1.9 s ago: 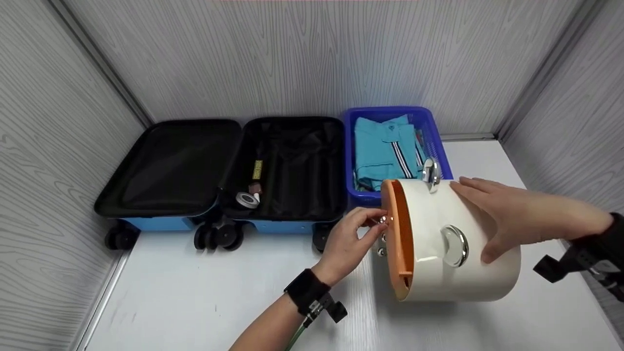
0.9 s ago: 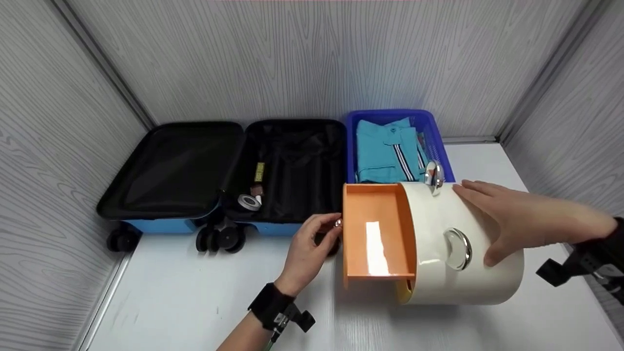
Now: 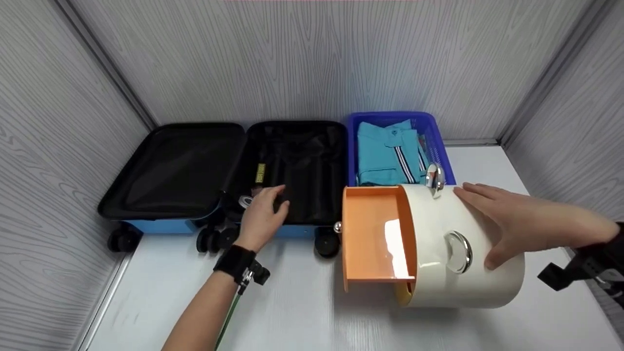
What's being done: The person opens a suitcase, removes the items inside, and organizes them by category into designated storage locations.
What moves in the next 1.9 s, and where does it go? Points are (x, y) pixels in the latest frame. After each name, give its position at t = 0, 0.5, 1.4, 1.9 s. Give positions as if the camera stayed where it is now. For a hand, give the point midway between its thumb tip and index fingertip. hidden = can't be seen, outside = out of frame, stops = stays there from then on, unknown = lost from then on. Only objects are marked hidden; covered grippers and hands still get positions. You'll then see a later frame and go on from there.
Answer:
small round jar: (246, 202) (252, 198) (262, 193) (317, 162)
left hand: (283, 189) (255, 190) (260, 191) (315, 157)

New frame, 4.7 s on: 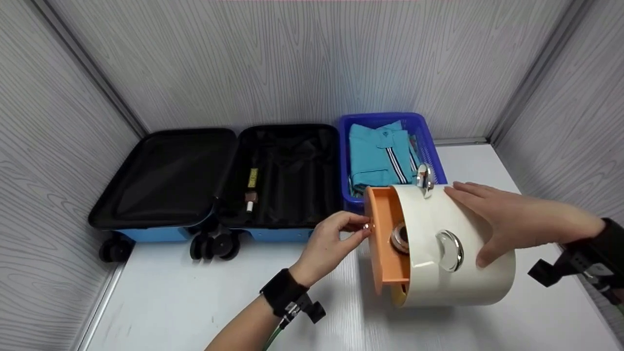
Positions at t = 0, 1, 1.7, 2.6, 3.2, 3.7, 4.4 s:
cream round drawer organizer: (451, 246) (450, 246) (450, 245) (450, 245) (453, 245) (465, 246) (465, 245)
orange drawer: (387, 237) (396, 230) (403, 227) stops
yellow drawer: (398, 294) (398, 294) (391, 256) (373, 247) (374, 248) stops
left hand: (366, 223) (386, 226) (383, 237) (343, 238) (341, 238) (345, 238) (300, 204)
right hand: (454, 221) (455, 221) (455, 221) (456, 221) (459, 221) (471, 222) (472, 222)

